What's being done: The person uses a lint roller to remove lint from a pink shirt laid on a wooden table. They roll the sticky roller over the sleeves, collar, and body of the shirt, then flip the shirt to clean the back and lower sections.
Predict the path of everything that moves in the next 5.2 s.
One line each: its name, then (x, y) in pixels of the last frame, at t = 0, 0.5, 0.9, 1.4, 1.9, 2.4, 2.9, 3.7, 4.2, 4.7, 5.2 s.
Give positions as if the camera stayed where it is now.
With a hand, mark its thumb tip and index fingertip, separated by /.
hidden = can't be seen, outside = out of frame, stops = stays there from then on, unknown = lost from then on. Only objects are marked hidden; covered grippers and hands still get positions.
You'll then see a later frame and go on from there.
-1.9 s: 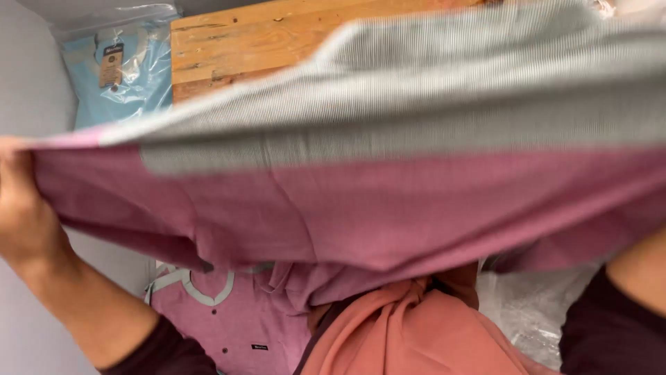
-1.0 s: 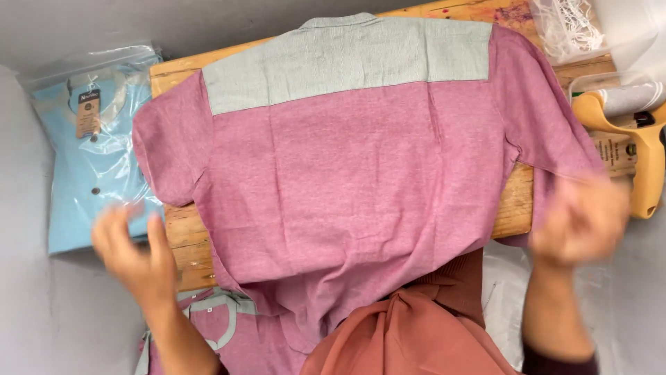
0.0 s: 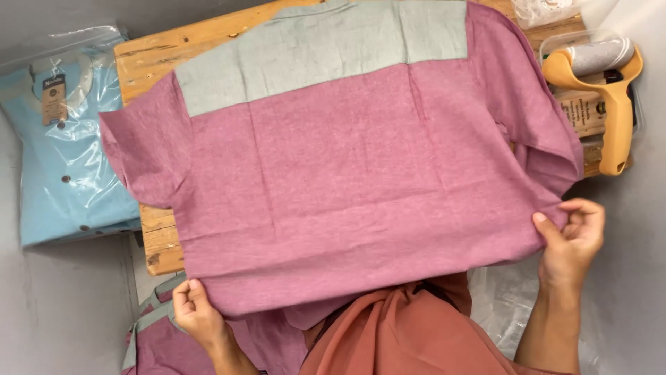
pink shirt with grey yoke: (338, 172) (339, 172) (347, 172) (347, 170) (341, 161) (335, 163) stops
yellow-handled lint roller: (604, 85) (604, 85) (620, 45) outside outside (239, 48) (301, 16) outside (352, 13) outside (405, 114)
left hand: (190, 284)/(192, 286) (162, 264)/(149, 257) (140, 125)/(139, 114) (166, 100)/(163, 105) (146, 80)/(134, 70) (158, 80)/(164, 75) (151, 81)/(157, 63) (153, 73)/(144, 49) (159, 73)/(147, 51) stops
right hand: (536, 215)/(559, 209) (604, 158)/(641, 136) (609, 99)/(636, 98) (483, 12)/outside outside (265, 40)/(260, 30) (323, 5)/outside outside (380, 5)/outside (310, 19)/outside (440, 137)/(429, 102)

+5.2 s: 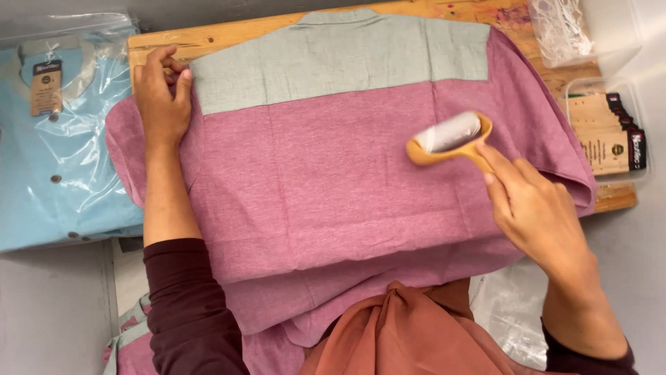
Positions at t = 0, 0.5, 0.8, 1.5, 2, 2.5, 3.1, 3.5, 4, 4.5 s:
yellow-handled lint roller: (456, 146) (427, 43) (490, 163) (516, 119) (273, 70) (476, 91) (563, 145) (539, 123) (515, 100) (284, 172)
left hand: (183, 74)/(175, 51) (182, 76)/(175, 55) (181, 75)/(174, 54) (165, 94)/(180, 70) (181, 105)/(188, 82) (178, 102)/(189, 86) (179, 134)/(177, 105) (204, 246)/(180, 232) (189, 251)/(198, 208) (195, 149)/(180, 123)
right hand: (485, 169)/(474, 134) (442, 79)/(436, 51) (512, 200)/(507, 160) (549, 132)/(528, 110) (306, 71)/(287, 54) (503, 94)/(491, 81) (588, 179)/(594, 154) (530, 165)/(557, 166) (525, 133)/(546, 133) (313, 168)/(305, 159)

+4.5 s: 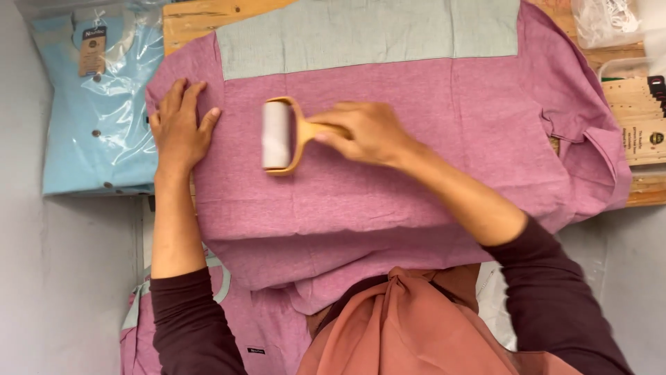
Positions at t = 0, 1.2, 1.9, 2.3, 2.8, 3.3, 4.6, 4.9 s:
yellow-handled lint roller: (292, 133) (531, 202) (549, 227) (452, 74) (516, 222) (243, 98) (361, 184) (265, 187)
left hand: (215, 111)/(203, 85) (211, 110)/(199, 84) (208, 111)/(196, 84) (208, 108)/(196, 82) (193, 131)/(180, 107) (224, 239)/(193, 233) (204, 239)/(194, 235) (206, 238)/(191, 236)
right hand: (321, 132)/(315, 123) (552, 246)/(549, 209) (578, 271)/(566, 231) (466, 112)/(461, 83) (550, 268)/(534, 227) (272, 117)/(259, 107) (401, 192)/(374, 185) (300, 196)/(286, 192)

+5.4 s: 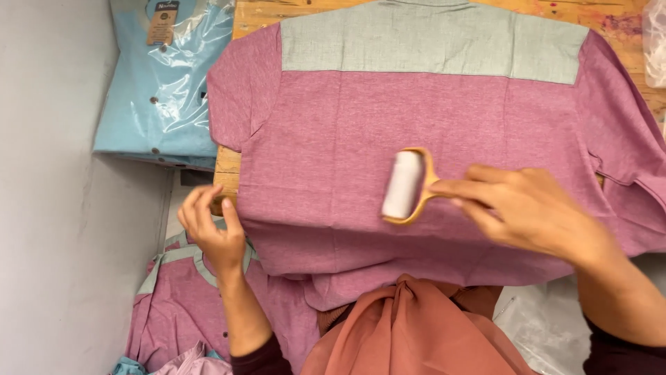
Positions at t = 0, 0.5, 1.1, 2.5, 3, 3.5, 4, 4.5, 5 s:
pink shirt with grey yoke: (421, 151) (421, 154) (412, 154) (403, 154) (404, 154) (400, 155) (402, 163) (420, 161) (422, 160)
yellow-handled lint roller: (416, 186) (307, 96) (349, 56) (522, 170) (552, 54) (577, 203) (519, 102) (621, 257) (528, 204)
left hand: (227, 198)/(222, 185) (257, 159)/(255, 142) (273, 48)/(274, 26) (272, 48)/(272, 21) (273, 48)/(273, 23) (271, 49)/(273, 24) (275, 58)/(276, 31) (210, 232)/(199, 223) (234, 216)/(227, 224)
right hand: (447, 200)/(425, 193) (336, 128)/(321, 109) (368, 84)/(358, 60) (567, 201)/(542, 173) (554, 81)/(552, 59) (588, 252)/(590, 218) (530, 137)/(524, 110) (655, 295)/(643, 263) (574, 223)/(555, 214)

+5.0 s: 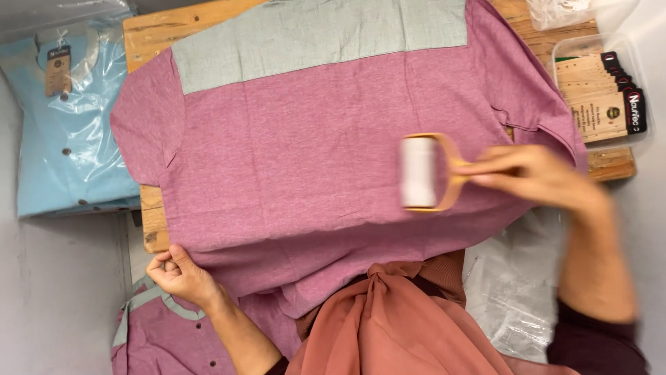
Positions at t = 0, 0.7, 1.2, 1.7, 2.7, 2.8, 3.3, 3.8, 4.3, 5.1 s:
yellow-handled lint roller: (437, 172) (179, 199) (325, 151) (181, 50) (348, 12) (374, 57) (444, 72) (458, 88) (622, 103) (610, 108)
left hand: (172, 248)/(167, 258) (160, 258)/(158, 250) (177, 245)/(171, 240) (178, 244)/(174, 240) (175, 246)/(169, 242) (175, 246)/(168, 242) (174, 245)/(168, 244) (175, 248)/(167, 246) (172, 250)/(159, 246) (143, 250)/(151, 255)
right hand: (479, 182)/(462, 176) (215, 203)/(204, 201) (361, 162)/(340, 149) (203, 68)/(189, 46) (364, 43)/(357, 14) (396, 86)/(386, 56) (458, 97)/(452, 74) (471, 126)/(468, 92) (613, 145)/(643, 122) (552, 182)/(553, 183)

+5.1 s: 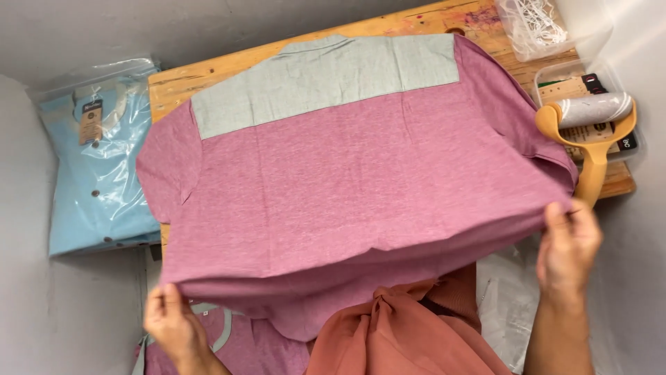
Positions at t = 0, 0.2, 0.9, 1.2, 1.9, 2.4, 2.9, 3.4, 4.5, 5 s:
pink shirt with grey yoke: (343, 187) (344, 184) (329, 156) (330, 157) (328, 145) (329, 146) (335, 149) (338, 148) (355, 146) (342, 149)
yellow-handled lint roller: (591, 133) (591, 133) (591, 133) (591, 133) (591, 133) (591, 133) (591, 133) (594, 145) (195, 79) (375, 49)
left hand: (166, 283)/(174, 288) (97, 214)/(104, 238) (151, 77)/(157, 79) (165, 82)/(172, 81) (197, 224)/(179, 208) (197, 224)/(181, 213) (196, 228)/(180, 215) (177, 231)/(167, 210) (162, 112)/(150, 95) (176, 111)/(169, 94)
right hand: (553, 201)/(555, 202) (592, 102)/(592, 127) outside/(475, 16) (465, 19)/(462, 17) (495, 138)/(492, 119) (491, 81)/(453, 80) (507, 125)/(514, 107) (562, 174)/(590, 164) (220, 73)/(216, 67) (392, 42)/(392, 33)

